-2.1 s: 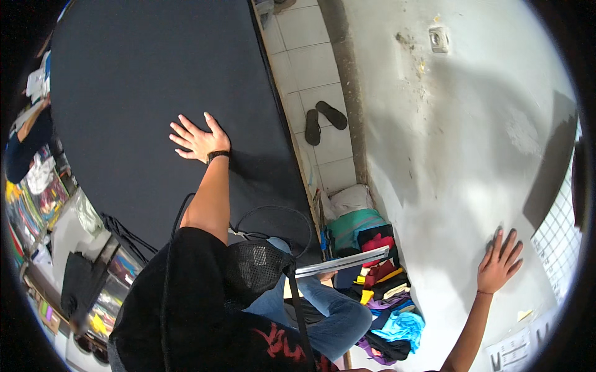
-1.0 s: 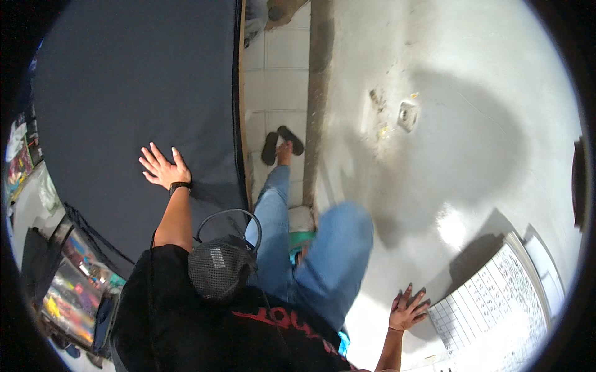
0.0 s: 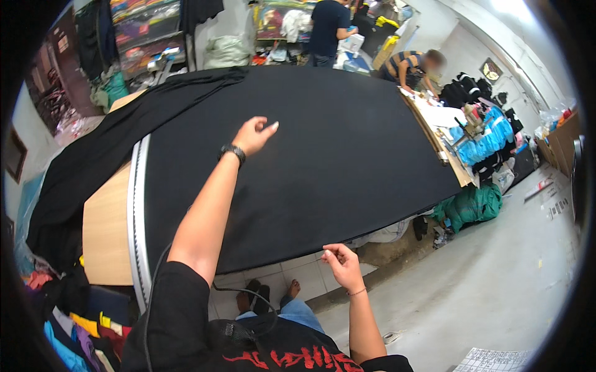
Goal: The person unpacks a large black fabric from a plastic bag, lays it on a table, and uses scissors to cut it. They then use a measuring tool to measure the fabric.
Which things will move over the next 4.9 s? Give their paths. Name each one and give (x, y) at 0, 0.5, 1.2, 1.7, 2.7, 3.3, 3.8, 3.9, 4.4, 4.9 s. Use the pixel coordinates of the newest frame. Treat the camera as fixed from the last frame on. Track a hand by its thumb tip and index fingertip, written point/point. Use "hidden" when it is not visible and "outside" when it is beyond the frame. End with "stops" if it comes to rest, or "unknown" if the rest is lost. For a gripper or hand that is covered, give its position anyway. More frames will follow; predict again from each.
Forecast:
left hand: (276, 127)/(262, 122) (133, 79)/(125, 69) (228, 258)/(247, 272) (258, 296)/(266, 301) (293, 245)/(302, 253) (259, 277)/(270, 273) (250, 276)/(263, 272) (248, 282)/(259, 276) (236, 308)/(252, 295) (223, 298)/(255, 301)
right hand: (326, 252)/(324, 249) (297, 252)/(297, 250) (403, 189)/(394, 196) (423, 165)/(410, 176) (405, 182)/(391, 185) (393, 182)/(377, 181) (396, 179)/(381, 176) (398, 178)/(382, 175) (410, 185)/(396, 178) (476, 181)/(476, 168)

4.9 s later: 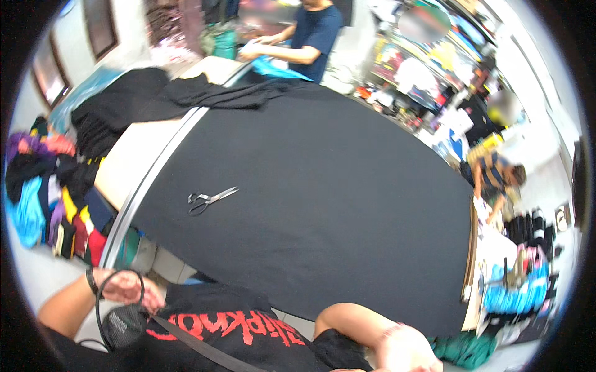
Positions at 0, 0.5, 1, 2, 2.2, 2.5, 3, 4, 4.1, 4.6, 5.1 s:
black-handled scissors: (210, 200) (210, 200) (210, 200) (210, 200) (210, 200) (210, 200) (211, 202) (327, 329) (339, 345) outside outside
left hand: (130, 283)/(161, 302) (119, 296)/(135, 312) (132, 323)/(144, 330) (174, 293)/(180, 285) (170, 284)/(174, 276) (148, 258)/(149, 250) (125, 238)/(119, 222) (192, 247)/(184, 219) (231, 263)/(226, 234) unknown
right hand: outside (301, 342)/(295, 341) (387, 336)/(386, 336) (233, 349)/(238, 340) (216, 340)/(208, 338) (229, 203)/(229, 197) (226, 207)/(221, 198) (320, 336)/(323, 337) (330, 352)/(332, 353) outside outside

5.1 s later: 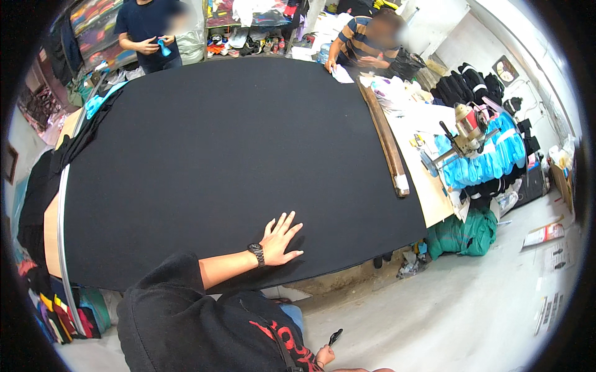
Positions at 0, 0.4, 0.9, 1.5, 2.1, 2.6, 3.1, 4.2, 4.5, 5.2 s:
black-handled scissors: (333, 339) (372, 316) (400, 306) (429, 276) (440, 202) (433, 187) (438, 189) stops
right hand: (327, 344)/(324, 348) (366, 324)/(364, 327) (394, 311)/(391, 315) (423, 284)/(421, 286) (441, 210)/(442, 208) (435, 192)/(438, 187) (408, 209)/(407, 204) (407, 215)/(412, 206) stops

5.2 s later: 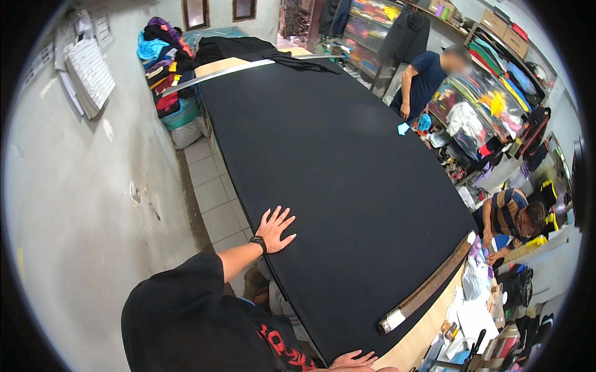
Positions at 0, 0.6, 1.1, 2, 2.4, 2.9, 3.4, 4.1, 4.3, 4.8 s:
left hand: (294, 236)/(293, 217) (297, 240)/(293, 218) (295, 265)/(292, 242) (289, 283)/(294, 250) (210, 209)/(209, 206) (178, 171)/(178, 178) (165, 128)/(167, 136) (206, 75)/(206, 77) (211, 75)/(211, 76) (220, 72)/(220, 75)
right hand: (361, 348)/(375, 350) (361, 346)/(375, 347) (355, 357)/(371, 355) (339, 299)/(355, 295) (267, 219)/(276, 206) (253, 148)/(259, 146) (221, 114)/(228, 108) (229, 106)/(232, 107) (234, 103)/(236, 105) (253, 90)/(252, 93)

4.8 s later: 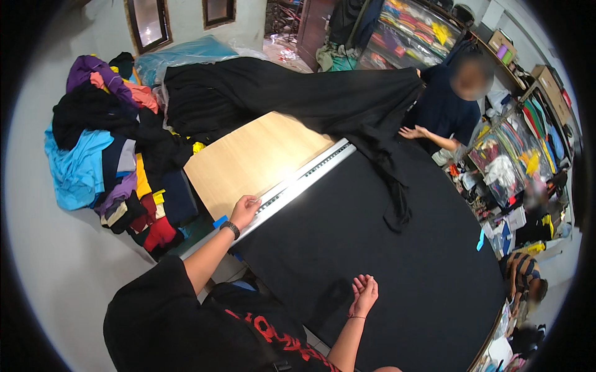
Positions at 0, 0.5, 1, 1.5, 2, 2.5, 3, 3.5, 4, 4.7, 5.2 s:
large loose black fabric: (317, 98) (317, 98) (317, 98) (318, 123) (296, 142) (296, 147) (273, 157) (262, 147) (279, 138) (289, 182) (275, 178)
left hand: (260, 202)/(256, 200) (261, 214)/(252, 207) (244, 196)/(247, 202) (268, 148)/(284, 149) (231, 145)/(239, 146) (180, 140)/(189, 137) (197, 187)/(197, 193) (226, 199)/(211, 197) (225, 205)/(216, 213) (201, 174)/(201, 180) (177, 151)/(184, 155)
right hand: (372, 278)/(366, 276) (350, 275)/(343, 274) (359, 272)/(357, 271) (358, 236)/(364, 241) (341, 236)/(350, 229) (330, 240)/(337, 236) (282, 257)/(280, 262) (249, 222)/(255, 231) (255, 190)/(252, 190) (313, 298)/(310, 303) (340, 299)/(341, 299)

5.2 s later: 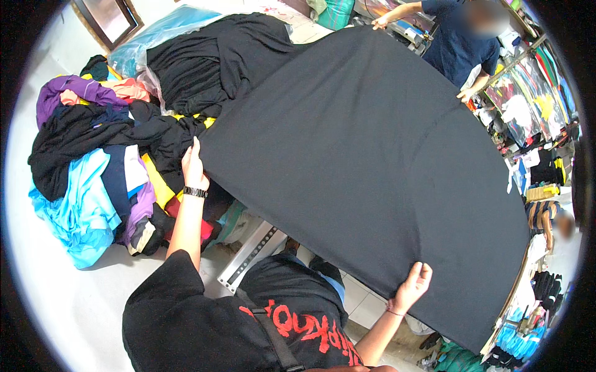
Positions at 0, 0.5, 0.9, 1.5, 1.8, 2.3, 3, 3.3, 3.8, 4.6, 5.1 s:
large loose black fabric: (326, 144) (328, 152) (327, 151) (329, 154) (327, 153) (328, 155) (333, 154) (341, 160) (342, 165) stops
electric cloth end cutter with long handle: (408, 33) (408, 33) (408, 33) (408, 33) (408, 33) (408, 33) (408, 33) (408, 33) (408, 33) (261, 236) (302, 177)
long metal cutter guide rail: (253, 253) (253, 253) (253, 253) (253, 253) (253, 253) (253, 253) (253, 253) (253, 253) (253, 253) (253, 253) (376, 116)
left hand: (193, 140)/(203, 141) (209, 175)/(215, 181) (202, 154)/(210, 157) (214, 171)/(218, 179) (218, 173)/(220, 181) (220, 173)/(221, 181) (220, 179)/(220, 182) (298, 213)/(296, 212) (383, 218)/(379, 211) (285, 230)/(277, 227) (342, 154)/(338, 160)
right hand: (418, 266)/(417, 265) (383, 273)/(386, 273) (415, 273)/(417, 270) (381, 275)/(383, 274) (374, 273)/(379, 272) (365, 277)/(369, 275) (357, 288)/(366, 280) (361, 288)/(367, 282) (369, 257)/(377, 243) (373, 258)/(385, 241) (369, 261)/(386, 244)

